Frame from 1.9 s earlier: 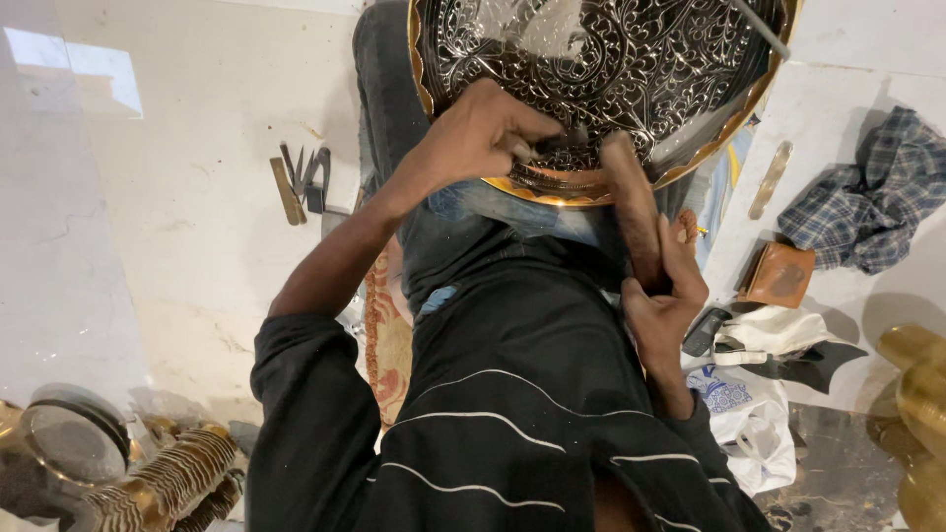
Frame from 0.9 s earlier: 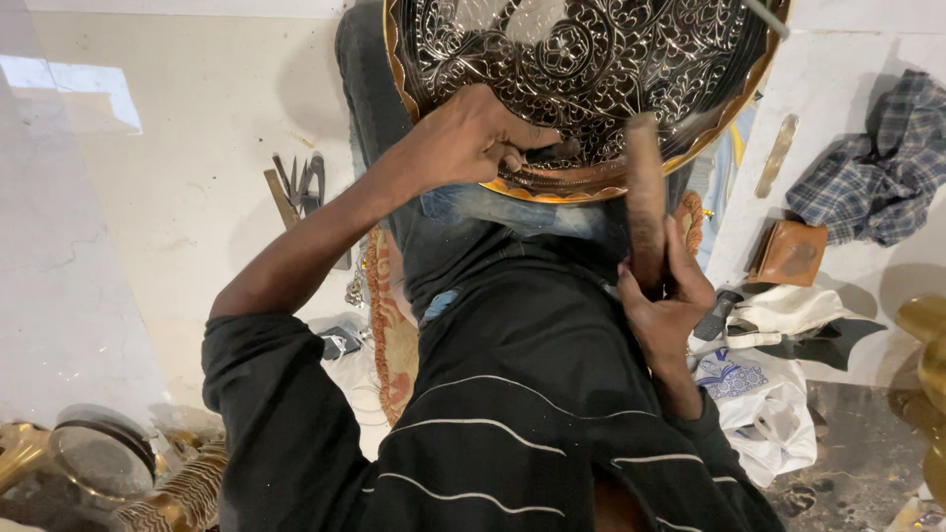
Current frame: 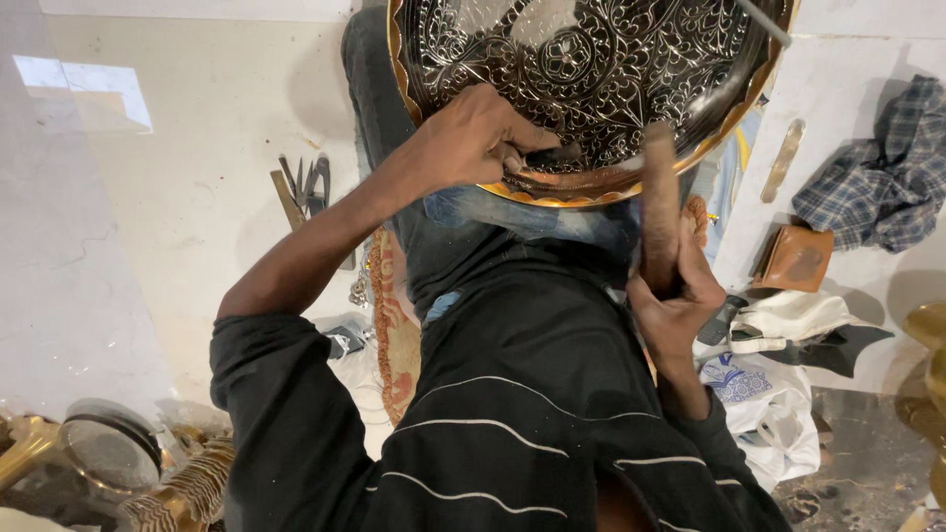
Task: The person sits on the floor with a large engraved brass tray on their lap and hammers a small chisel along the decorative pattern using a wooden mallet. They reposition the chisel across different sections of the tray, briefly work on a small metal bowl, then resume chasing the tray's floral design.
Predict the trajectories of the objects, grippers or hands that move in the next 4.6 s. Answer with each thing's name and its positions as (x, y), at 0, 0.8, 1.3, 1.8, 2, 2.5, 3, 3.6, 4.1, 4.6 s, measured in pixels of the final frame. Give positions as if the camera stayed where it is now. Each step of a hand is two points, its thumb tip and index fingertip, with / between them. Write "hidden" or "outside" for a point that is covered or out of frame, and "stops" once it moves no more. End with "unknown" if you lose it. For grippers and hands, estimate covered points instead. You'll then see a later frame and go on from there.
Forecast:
small metal chisel: (553, 155) (546, 153) (541, 150) (540, 150) (538, 150) (539, 146) (534, 144) (533, 142) (528, 137) (449, 75)
wooden stick mallet: (659, 210) (659, 206) (654, 205) (616, 201) (637, 202) (617, 201) (608, 201) (612, 200) (661, 196) (702, 188)
left hand: (506, 150)/(550, 133) (493, 151)/(543, 133) (486, 151)/(537, 128) (493, 150)/(537, 131) (489, 151)/(537, 132) (496, 147)/(531, 125) (491, 147)/(529, 123) (491, 147)/(526, 125) (485, 140)/(524, 120) (443, 106)/(454, 65)
right hand: (640, 276)/(671, 218) (632, 270)/(667, 211) (635, 273)/(653, 220) (628, 273)/(652, 209) (631, 271)/(656, 209) (627, 272)/(651, 208) (626, 274)/(647, 212) (631, 270)/(650, 201) (632, 262)/(660, 210) (642, 241)/(670, 201)

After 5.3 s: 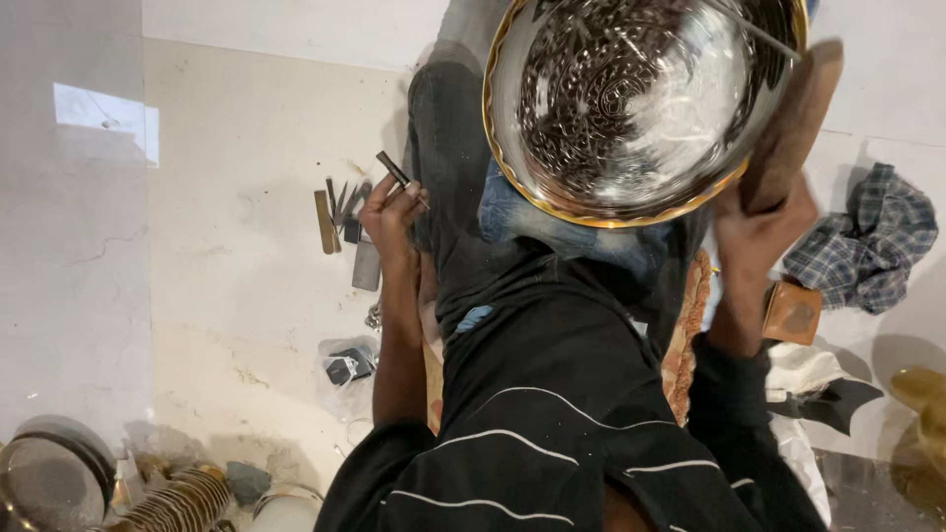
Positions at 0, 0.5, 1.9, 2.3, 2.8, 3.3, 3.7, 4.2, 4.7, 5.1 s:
engraved black and brass tray: (643, 86) (630, 93) stops
small metal chisel: (396, 173) (432, 137) (636, 184) (640, 177) (639, 177) (637, 177) (635, 178) (633, 175) (628, 182) (623, 183)
wooden stick mallet: (791, 130) (784, 182) (751, 192) (765, 155) (804, 149) (791, 148) (775, 154) (759, 169) (768, 190) (758, 188)
left hand: (410, 188)/(402, 173) (458, 159)/(451, 136) (619, 193)/(646, 155) (615, 191)/(641, 159) (613, 190)/(638, 164) (613, 189)/(637, 159) (613, 188)/(639, 161) (614, 182)/(635, 158) (605, 188)/(632, 165) (604, 190)/(628, 164)
right hand: (731, 167)/(759, 154) (703, 204)/(729, 193) (813, 251)/(798, 187) (800, 230)/(779, 166) (803, 225)/(806, 185) (808, 237)/(808, 195) (805, 238)/(813, 169) (798, 248)/(785, 189) (804, 241)/(790, 164) (793, 239)/(777, 162)

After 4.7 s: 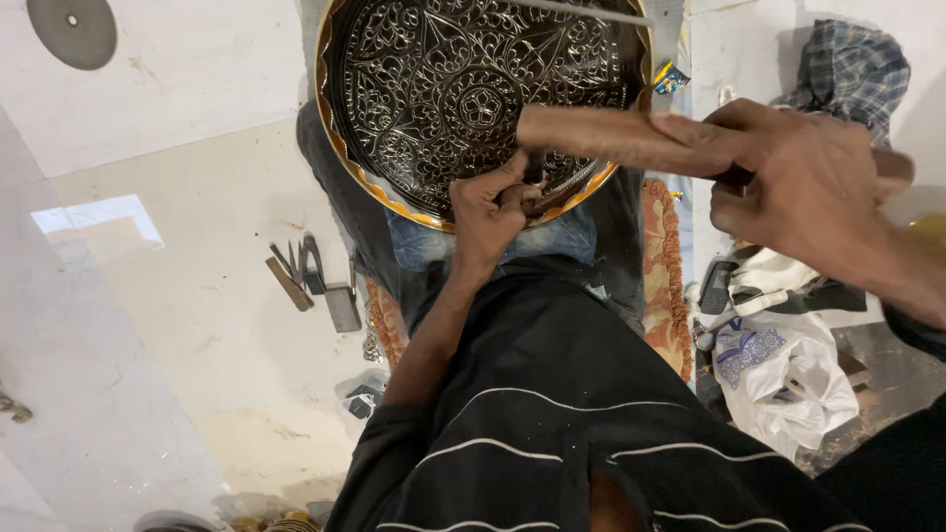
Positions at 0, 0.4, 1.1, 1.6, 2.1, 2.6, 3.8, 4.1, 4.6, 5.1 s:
wooden stick mallet: (665, 145) (656, 142) (655, 154) (644, 142) (654, 107) (632, 160) (659, 131) (631, 170) (654, 149) (617, 180)
left hand: (514, 180)/(530, 148) (515, 181)/(527, 147) (507, 185)/(524, 151) (507, 186)/(523, 150) (505, 188)/(518, 156) (505, 191)/(521, 158) (495, 190)/(520, 155) (496, 198)/(521, 157) (495, 192)/(520, 158) (495, 190)/(522, 158)
right hand: (720, 185)/(676, 112) (711, 183)/(665, 111) (706, 193)/(668, 121) (705, 191)/(673, 122) (699, 193)/(673, 144) (693, 200)/(660, 144) (687, 200)/(682, 125) (687, 218)/(663, 150) (665, 218)/(666, 153) (664, 231)/(653, 162)

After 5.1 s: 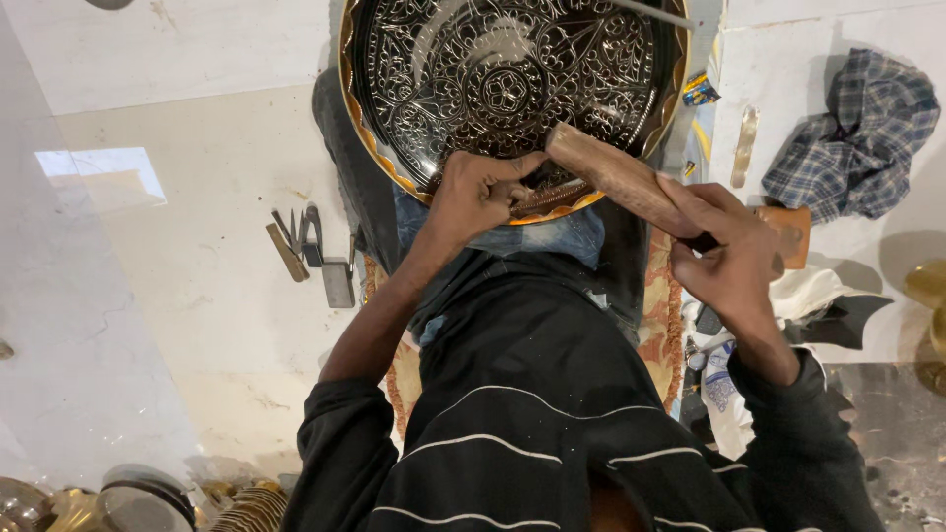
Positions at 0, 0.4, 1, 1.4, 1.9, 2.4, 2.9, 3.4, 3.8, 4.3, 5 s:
small metal chisel: (540, 173) (539, 175) (541, 174) (538, 173) (533, 176) (533, 176) (528, 171) (526, 172) stops
wooden stick mallet: (636, 185) (633, 187) (634, 188) (648, 187) (618, 201) (617, 199) (641, 194) (656, 177) (644, 180) (594, 200) (631, 198)
left hand: (507, 180)/(540, 149) (507, 191)/(539, 148) (494, 193)/(539, 156) (499, 189)/(536, 158) (494, 191)/(532, 156) (488, 194)/(534, 156) (480, 195)/(526, 154) (478, 193)/(522, 156) (482, 187)/(524, 152) (478, 186)/(526, 151) (471, 183)/(521, 153)
right hand: (677, 243)/(676, 169) (677, 248)/(673, 178) (666, 257)/(676, 186) (656, 252)/(674, 185) (653, 259)/(662, 199) (640, 263)/(648, 195) (637, 259)/(661, 197) (630, 255)/(649, 198) (624, 255)/(639, 208) (623, 261)/(643, 208) (622, 257)/(635, 217)

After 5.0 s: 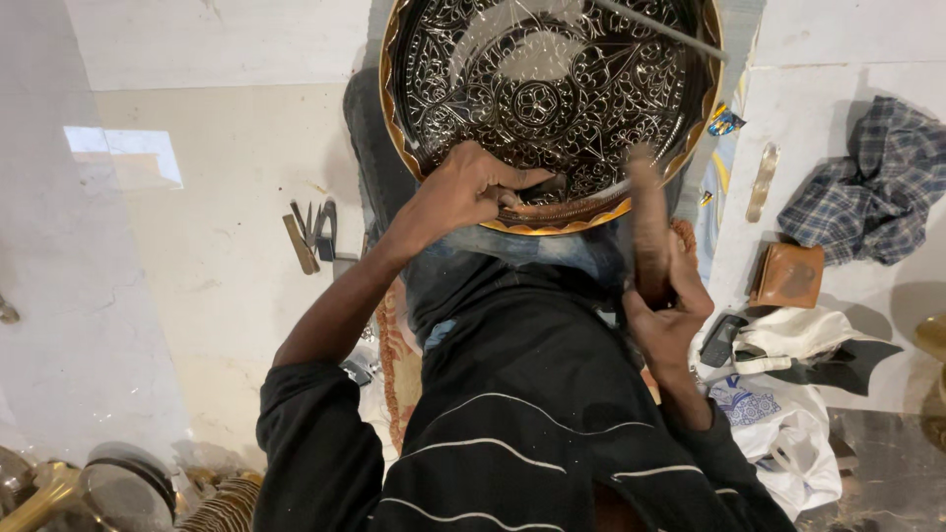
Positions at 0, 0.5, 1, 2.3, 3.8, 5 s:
small metal chisel: (542, 188) (538, 192) (535, 184) (527, 184) (523, 183) (519, 183)
wooden stick mallet: (650, 225) (609, 227) (649, 222) (605, 229) (596, 229) (614, 223)
right hand: (636, 283)/(653, 244) (629, 287)/(649, 238) (625, 284)/(661, 234) (620, 288)/(644, 232) (619, 291)/(641, 237) (615, 294)/(632, 233)

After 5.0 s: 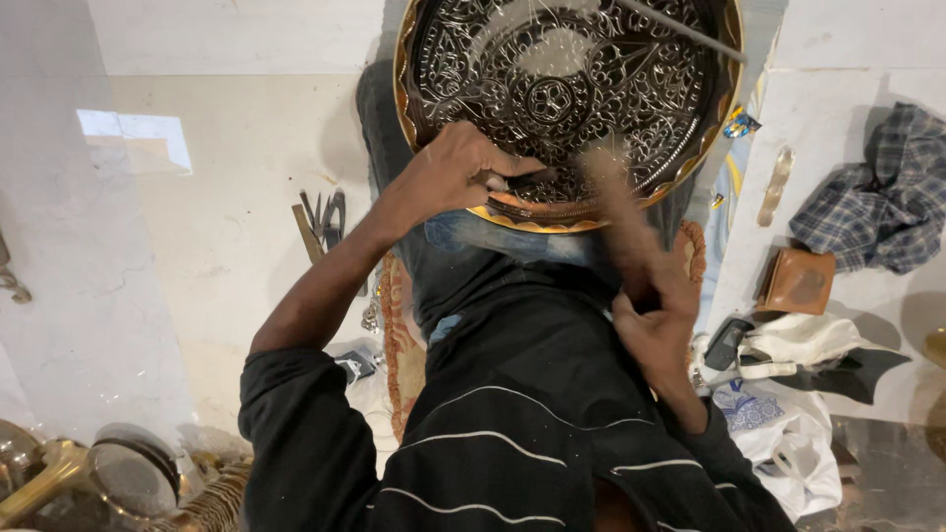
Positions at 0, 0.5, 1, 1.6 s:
small metal chisel: (529, 179) (522, 173) (342, 139) (344, 184)
wooden stick mallet: (624, 222) (606, 215) (681, 176) (834, 73)
left hand: (506, 183)/(542, 160) (491, 171)/(534, 153) (365, 158)/(345, 125) (360, 195)/(347, 173)
right hand: (621, 294)/(641, 233) (632, 280)/(657, 225) (631, 231)/(642, 234) (730, 127)/(770, 81)

